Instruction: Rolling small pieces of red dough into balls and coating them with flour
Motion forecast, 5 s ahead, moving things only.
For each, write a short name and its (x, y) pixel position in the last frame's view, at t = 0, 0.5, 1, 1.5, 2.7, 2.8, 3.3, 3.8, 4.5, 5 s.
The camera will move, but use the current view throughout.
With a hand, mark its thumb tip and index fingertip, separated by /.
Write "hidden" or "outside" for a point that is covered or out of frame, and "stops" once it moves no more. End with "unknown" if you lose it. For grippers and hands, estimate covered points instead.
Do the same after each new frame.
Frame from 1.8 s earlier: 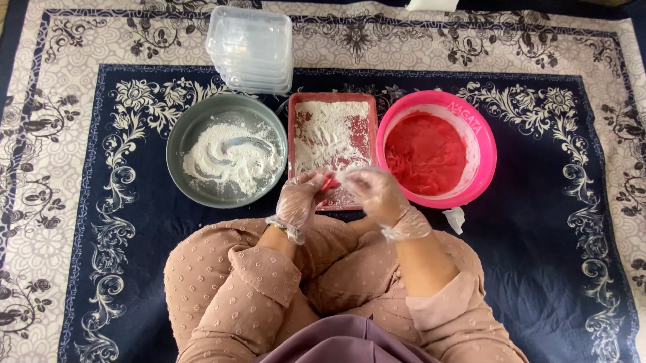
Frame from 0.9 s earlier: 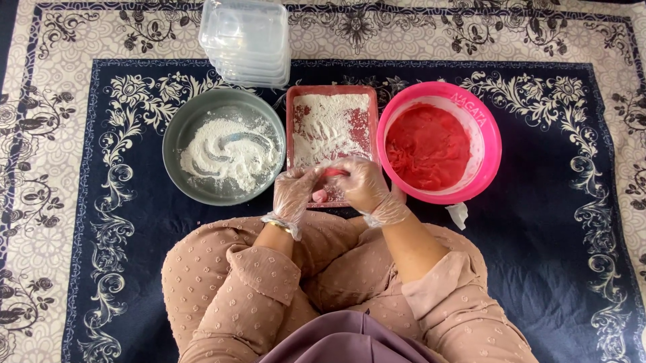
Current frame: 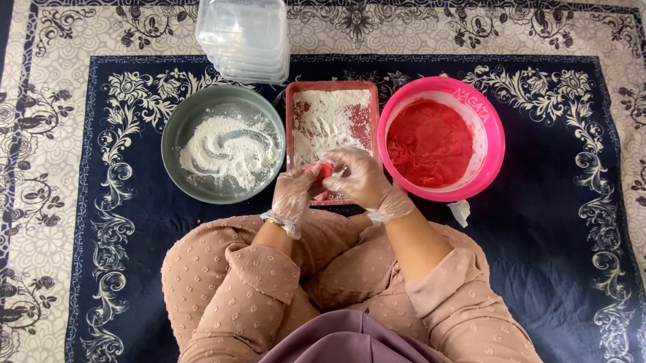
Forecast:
small piece of red dough: (325, 170) (328, 164) (309, 163) (318, 167) (325, 168) (316, 173) (330, 182) (333, 168) (311, 166) (314, 170)
left hand: (321, 165)/(320, 166) (320, 166)/(322, 169) (311, 166)/(311, 165) (314, 160)/(317, 162) (320, 175)/(318, 169) (324, 170)/(325, 165) (331, 177)/(331, 181) (324, 162)/(325, 166) (307, 164)/(310, 161) (312, 163)/(318, 162)
right hand: (323, 179)/(323, 153) (324, 172)/(322, 165) (374, 137)/(369, 125) (393, 158)/(392, 147) (336, 183)/(335, 186) (328, 184)/(328, 180) (321, 189)/(325, 172) (341, 171)/(337, 160) (328, 181)/(323, 145) (334, 162)/(335, 158)

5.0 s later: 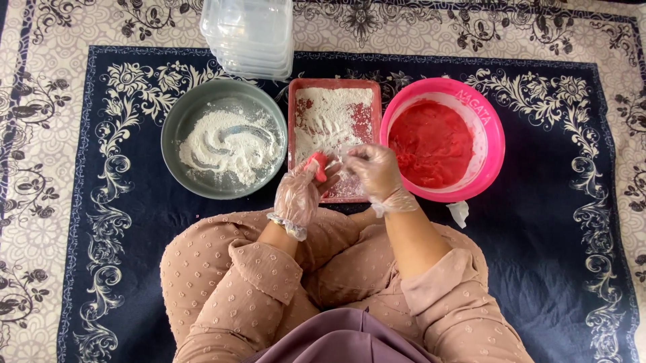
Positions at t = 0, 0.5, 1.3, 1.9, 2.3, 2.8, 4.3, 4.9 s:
small piece of red dough: (318, 166) (326, 179) (338, 168) (334, 171) (332, 168) (331, 171) (320, 165) (328, 173)
left hand: (317, 160)/(322, 159) (339, 180)/(332, 170) (313, 171)/(325, 170) (329, 168)/(326, 167) (334, 171)/(327, 172) (329, 169)/(328, 172) (323, 164)/(322, 164) (332, 170)/(333, 167)
right hand: (339, 159)/(340, 155) (327, 171)/(325, 167) (335, 163)/(336, 163) (333, 172)/(332, 165) (328, 171)/(329, 164) (323, 186)/(328, 169) (335, 167)/(329, 149) (327, 172)/(317, 156)

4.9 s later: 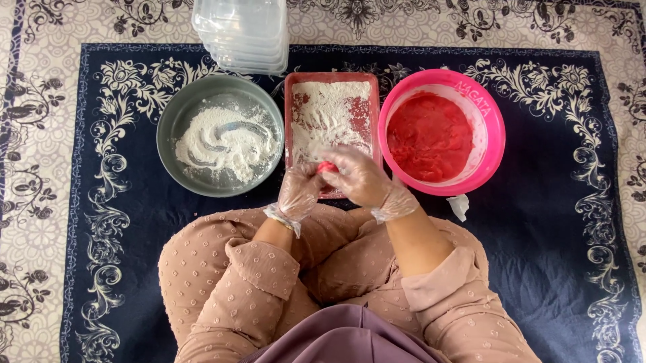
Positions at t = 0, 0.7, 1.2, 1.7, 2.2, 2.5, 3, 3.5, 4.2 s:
small piece of red dough: (326, 168) (342, 144) (329, 151) (314, 150) (323, 163) (330, 156) (327, 153) (309, 153) (333, 158)
left hand: (331, 165)/(332, 162) (282, 146)/(287, 136) (323, 157)/(320, 152) (314, 154)/(317, 149) (328, 166)/(329, 158) (332, 165)/(330, 162) (320, 151)/(323, 157) (326, 155)/(317, 150) (333, 156)/(333, 155)
right hand: (325, 167)/(315, 151) (348, 141)/(349, 133) (336, 146)/(339, 143) (325, 170)/(317, 159) (319, 165)/(316, 152) (334, 151)/(335, 145) (331, 155)/(335, 151) (328, 176)/(313, 153) (330, 148)/(331, 147)

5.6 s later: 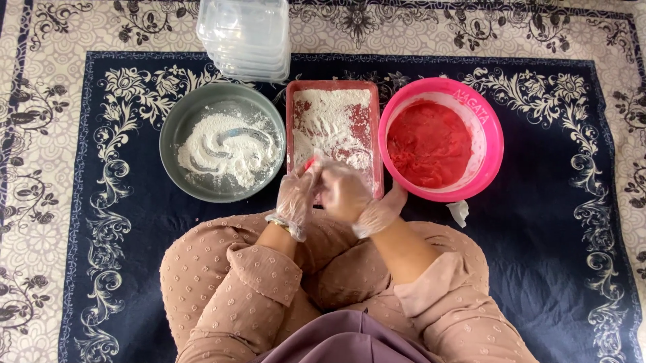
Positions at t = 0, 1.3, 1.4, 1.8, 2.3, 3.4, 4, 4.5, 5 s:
small piece of red dough: (310, 164) (328, 171) (327, 168) (327, 159) (325, 171) (330, 168) (329, 169) (328, 167) (303, 153)
left hand: (313, 162)/(308, 164) (330, 168)/(326, 162) (324, 163)/(319, 160) (329, 158)/(327, 155) (323, 171)/(322, 167) (332, 167)/(325, 154) (327, 164)/(324, 157) (321, 164)/(318, 160) (296, 147)/(293, 148)
right hand: (322, 183)/(314, 174) (325, 171)/(326, 164) (335, 162)/(332, 159) (321, 163)/(318, 159) (324, 179)/(315, 150) (322, 178)/(320, 157) (334, 171)/(325, 161) (334, 163)/(331, 160) (320, 178)/(317, 178)

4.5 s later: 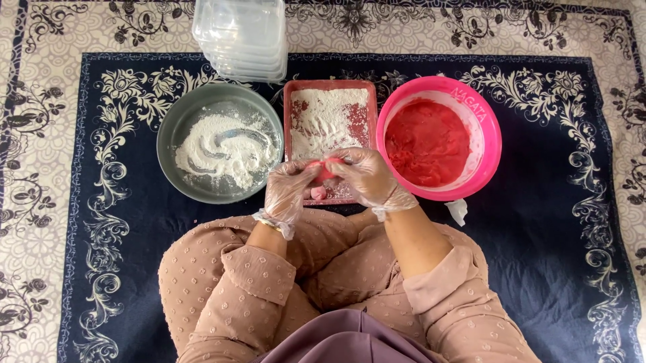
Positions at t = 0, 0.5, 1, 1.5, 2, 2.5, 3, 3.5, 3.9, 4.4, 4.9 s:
small piece of red dough: (324, 167) (299, 154) (299, 152) (313, 157) (335, 173) (326, 168) (320, 164) (330, 171) (328, 168) (322, 159) (325, 168)
left hand: (317, 165)/(314, 161) (291, 148)/(288, 149) (290, 147)/(289, 148) (303, 154)/(302, 154) (326, 163)/(323, 159) (328, 161)/(324, 157) (319, 166)/(317, 156) (326, 170)/(323, 164) (321, 171)/(316, 162) (328, 161)/(325, 150) (324, 171)/(323, 159)
right hand: (330, 163)/(327, 160) (316, 179)/(314, 179) (317, 195)/(324, 190) (337, 143)/(320, 153) (342, 173)/(348, 171) (329, 167)/(321, 161) (348, 158)/(342, 143) (332, 171)/(329, 161) (336, 167)/(335, 155) (329, 165)/(319, 153) (317, 176)/(318, 151)

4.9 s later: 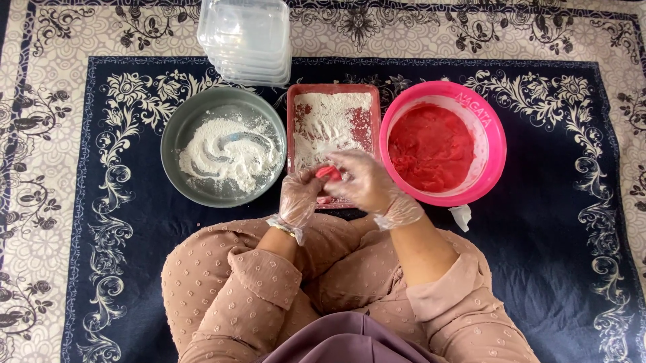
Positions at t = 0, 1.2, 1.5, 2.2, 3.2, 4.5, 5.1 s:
right hand: (320, 181)/(322, 156) (341, 166)/(344, 157) (338, 163)/(335, 158) (325, 172)/(328, 148) (344, 171)/(339, 160) (336, 175)/(334, 169) (338, 176)/(333, 167)

